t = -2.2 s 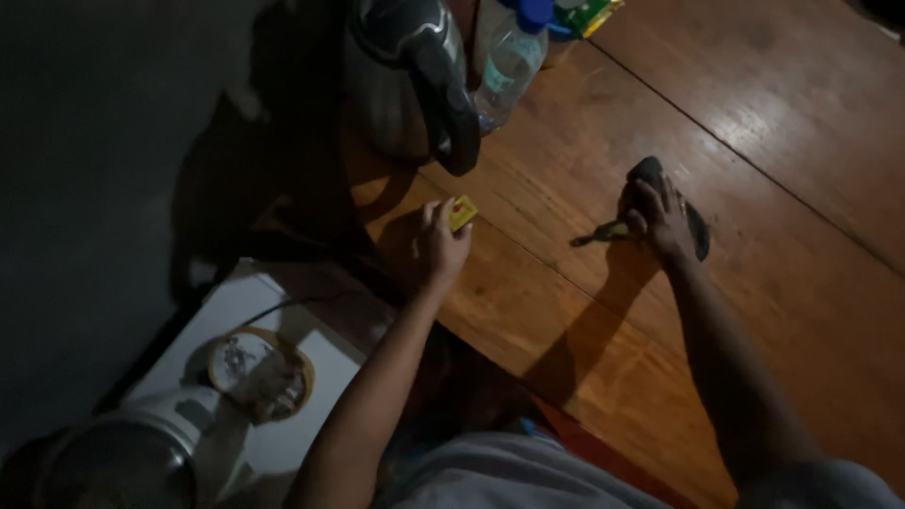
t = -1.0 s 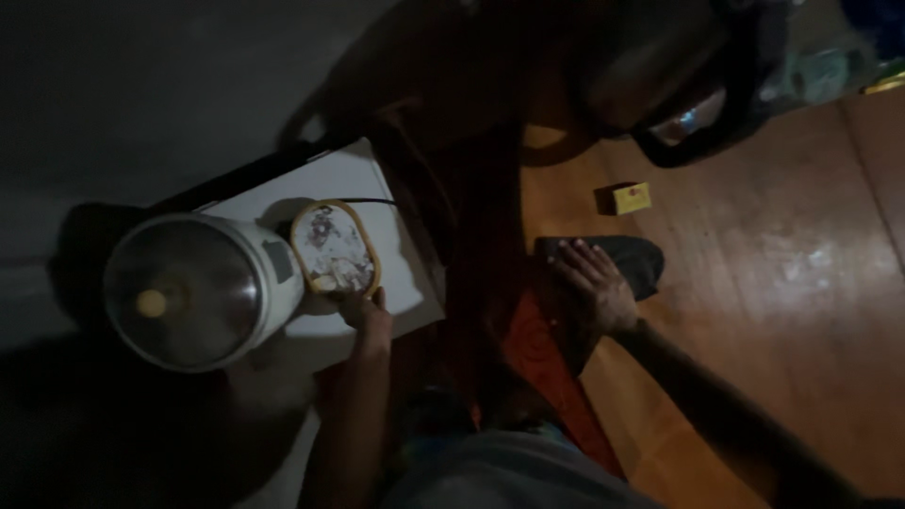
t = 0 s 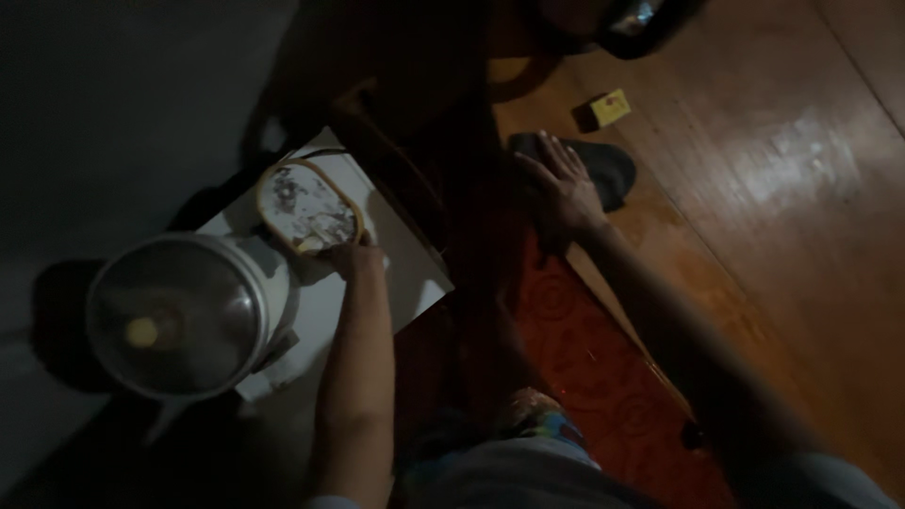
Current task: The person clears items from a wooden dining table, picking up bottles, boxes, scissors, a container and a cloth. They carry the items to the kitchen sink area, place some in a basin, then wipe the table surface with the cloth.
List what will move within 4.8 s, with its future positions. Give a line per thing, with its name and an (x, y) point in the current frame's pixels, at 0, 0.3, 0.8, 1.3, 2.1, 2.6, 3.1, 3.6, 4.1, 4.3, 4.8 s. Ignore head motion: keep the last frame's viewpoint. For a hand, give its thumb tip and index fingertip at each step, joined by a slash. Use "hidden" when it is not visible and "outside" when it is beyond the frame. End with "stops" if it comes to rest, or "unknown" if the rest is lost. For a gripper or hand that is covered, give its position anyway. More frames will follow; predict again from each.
dark wiping cloth: (580, 173) (567, 147) (533, 116) (664, 354) (634, 204) (741, 449) (645, 325) (744, 431) outside outside (745, 463)
left hand: (325, 245)/(335, 242) (322, 239)/(332, 239) (440, 212)/(408, 190) (563, 214)/(568, 186) (569, 226)/(578, 198) (591, 246)/(607, 218) (604, 265)/(620, 237) (703, 326)/(727, 306) (778, 398)/(806, 384) (780, 393)/(804, 376) (812, 445)/(841, 437)
right hand: (519, 183)/(513, 145) (491, 143)/(490, 102) (464, 119)/(461, 89) (621, 324)/(640, 300) (586, 172)/(614, 126) (737, 399)/(776, 386) (619, 281)/(648, 264) (735, 382)/(769, 375) outside outside (718, 426)/(745, 416)

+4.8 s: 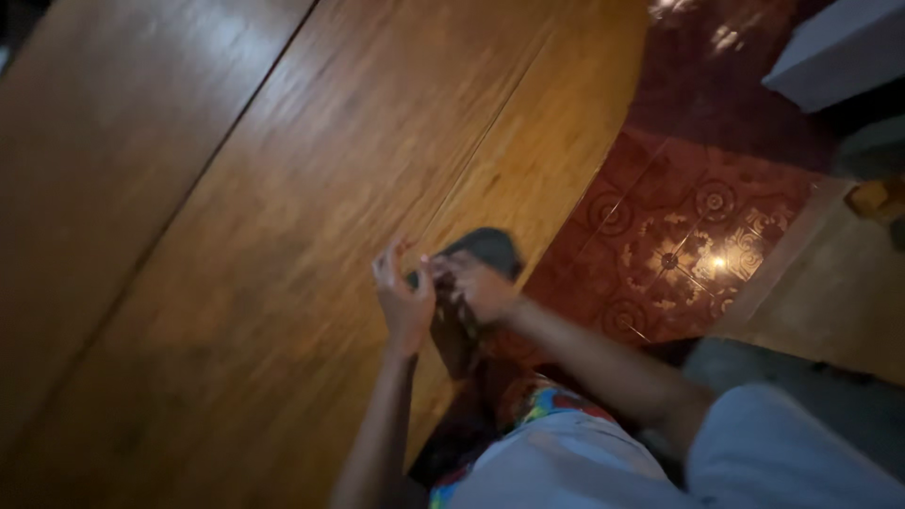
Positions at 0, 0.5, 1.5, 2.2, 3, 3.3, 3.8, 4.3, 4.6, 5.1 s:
dark wiping cloth: (477, 262) (590, 94) (590, 36) (587, 181) outside outside outside outside outside outside
left hand: (421, 259)/(404, 235) (457, 219)/(450, 197) (489, 148)/(482, 125) (596, 99)/(591, 78) outside outside outside outside outside outside
right hand: (446, 302)/(428, 279) (549, 96)/(540, 72) (584, 29)/(584, 1) (606, 214)/(567, 180) outside outside outside outside outside outside

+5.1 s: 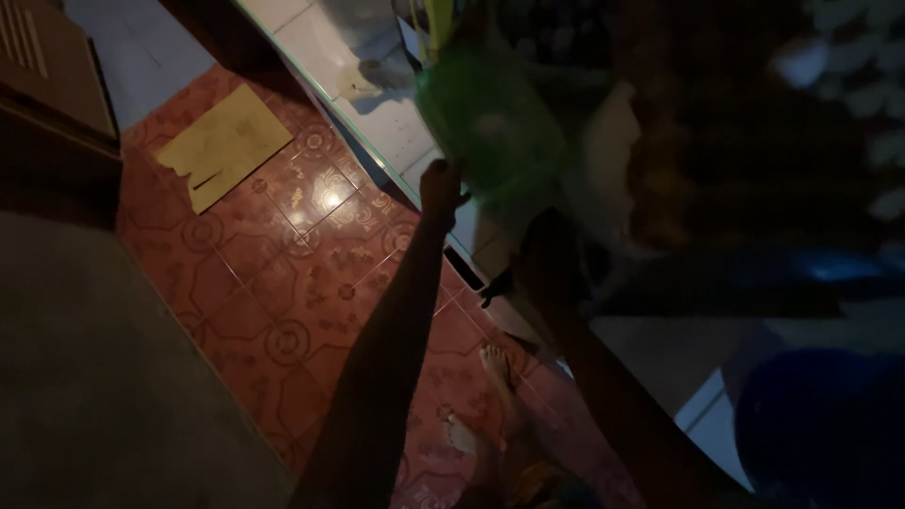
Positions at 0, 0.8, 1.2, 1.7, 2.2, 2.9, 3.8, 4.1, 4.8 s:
dark wiping cloth: (559, 254) (468, 195) (427, 202) (502, 236) (442, 204) (437, 255) (507, 261) (412, 180) (452, 181)
green plastic box with clear lid: (489, 124) (286, 170) (175, 79) outside outside outside outside stops
piece of brown paper: (362, 78) (362, 78) (362, 78) (362, 78) (362, 78) (362, 78) (405, 115) (409, 107) (479, 117)
left hand: (464, 155)/(462, 162) (273, 211)/(281, 211) (155, 116)/(175, 119) outside outside outside (394, 127)/(418, 116) (402, 133)/(427, 95) (465, 143)/(488, 83)
right hand: (512, 249)/(540, 213) (419, 206)/(417, 159) (411, 197)/(414, 182) (504, 219)/(523, 208) (441, 181)/(467, 176) (446, 220)/(482, 236) (518, 210)/(545, 205) (400, 117)/(429, 116) (444, 123)/(483, 121)

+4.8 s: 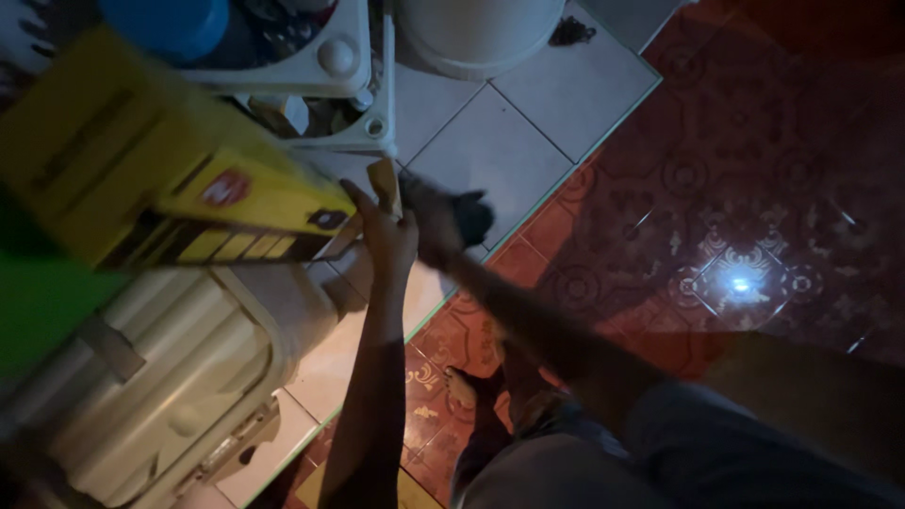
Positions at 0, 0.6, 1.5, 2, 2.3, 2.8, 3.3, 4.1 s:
dark wiping cloth: (452, 215) (548, 149) (459, 142) (494, 122) (553, 157) (485, 132) (614, 94) (595, 86)
piece of brown paper: (385, 187) (362, 191) (401, 183) (419, 180) (416, 171) (409, 171) (420, 167) (420, 167)
keys on a chain: (571, 31) (571, 31) (571, 31) (571, 31) (571, 31) (571, 31) (567, 43) (540, 38)
left hand: (402, 207)/(341, 180) (382, 214)/(317, 197) (426, 209)/(385, 183) (439, 213)/(389, 182) (445, 201)/(389, 173) (433, 196)/(399, 167) (539, 86)/(550, 43) (513, 83)/(511, 66)
right hand: (389, 228)/(385, 183) (500, 129)/(510, 93) (401, 164)/(390, 120) (442, 124)/(430, 104) (504, 148)/(509, 117) (440, 145)/(428, 121) (592, 85)/(596, 60) (542, 83)/(540, 61)

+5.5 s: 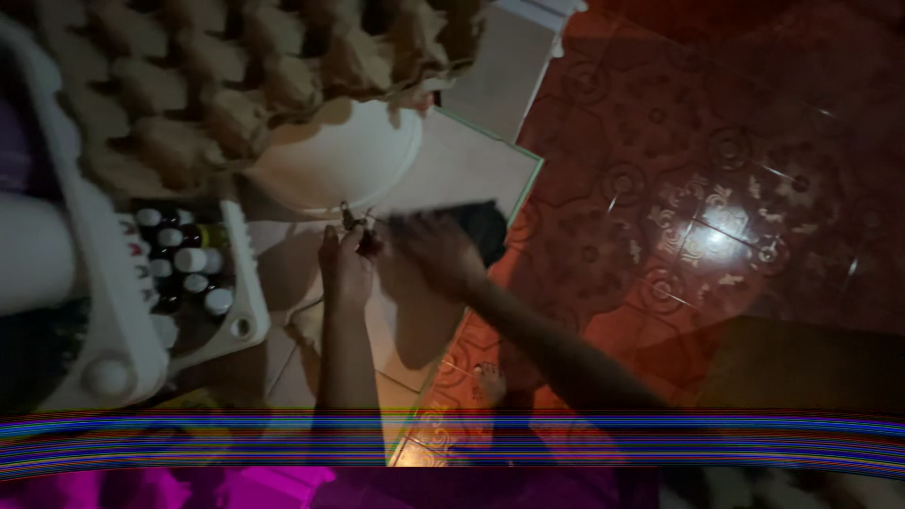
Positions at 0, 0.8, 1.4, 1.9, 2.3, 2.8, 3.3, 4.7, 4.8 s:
dark wiping cloth: (460, 233) (475, 156) (326, 225) (309, 233) (464, 258) (458, 257) (466, 225) (337, 469) (337, 469)
piece of brown paper: (308, 328) (308, 328) (308, 328) (308, 328) (341, 345) (353, 286) (359, 272) (332, 353) (322, 339)
keys on a chain: (359, 230) (339, 235) (312, 328) (323, 327) (328, 317) (330, 287) (339, 297) (303, 361) (305, 357)
left hand: (357, 228)/(341, 214) (333, 221)/(318, 203) (314, 329)/(313, 310) (352, 345)/(348, 350) (376, 344)/(345, 357) (363, 284)/(361, 294) (357, 277)/(363, 294) (338, 306)/(341, 324) (338, 315)/(344, 322)
right hand: (416, 254)/(396, 229) (435, 152)/(428, 117) (290, 239)/(276, 202) (300, 245)/(276, 226) (441, 243)/(431, 217) (443, 248)/(426, 218) (437, 212)/(428, 186) (346, 314)/(333, 295) (351, 299)/(329, 272)

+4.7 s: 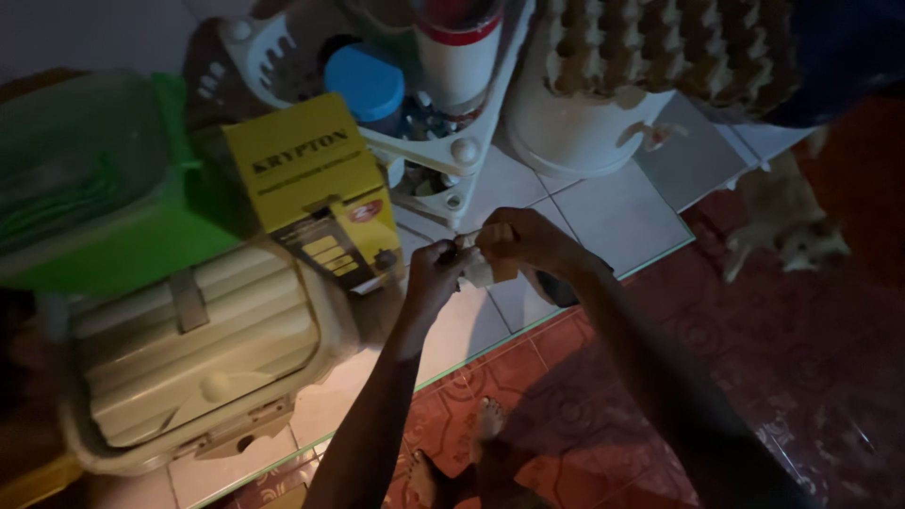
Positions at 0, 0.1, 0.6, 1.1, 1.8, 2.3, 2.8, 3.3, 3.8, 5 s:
dark wiping cloth: (566, 280) (566, 280) (566, 280) (566, 280) (566, 280) (559, 258) (508, 284) (506, 334) (487, 311) (413, 241)
piece of brown paper: (486, 260) (494, 243) (435, 129) (446, 122) (446, 122) (446, 122) (446, 122) (446, 122) hidden hidden
keys on a chain: (452, 257) (452, 257) (449, 285) (479, 272) (527, 183) (502, 170) (502, 170) (502, 170) (502, 170) hidden
yellow Krypton blender box: (314, 191) (314, 191) (314, 191) (314, 191) (314, 191) (311, 181) (315, 195) (537, 198) (609, 164) (632, 167)
left hand: (477, 248)/(465, 263) (469, 255)/(466, 264) (451, 289)/(453, 290) (482, 275)/(485, 270) (471, 289)/(452, 273) (421, 258)/(348, 278) (411, 255)/(336, 281) (495, 264)/(421, 258) (701, 217)/(559, 211) (405, 353)/(389, 334)
right hand: (489, 252)/(484, 236) (500, 244)/(495, 218) (436, 131)/(430, 117) (535, 218)/(518, 178) (521, 163)/(520, 162) (550, 277)/(541, 262) (473, 286)/(477, 251) (444, 324)/(453, 290) (440, 332)/(453, 295) (392, 231)/(397, 201)

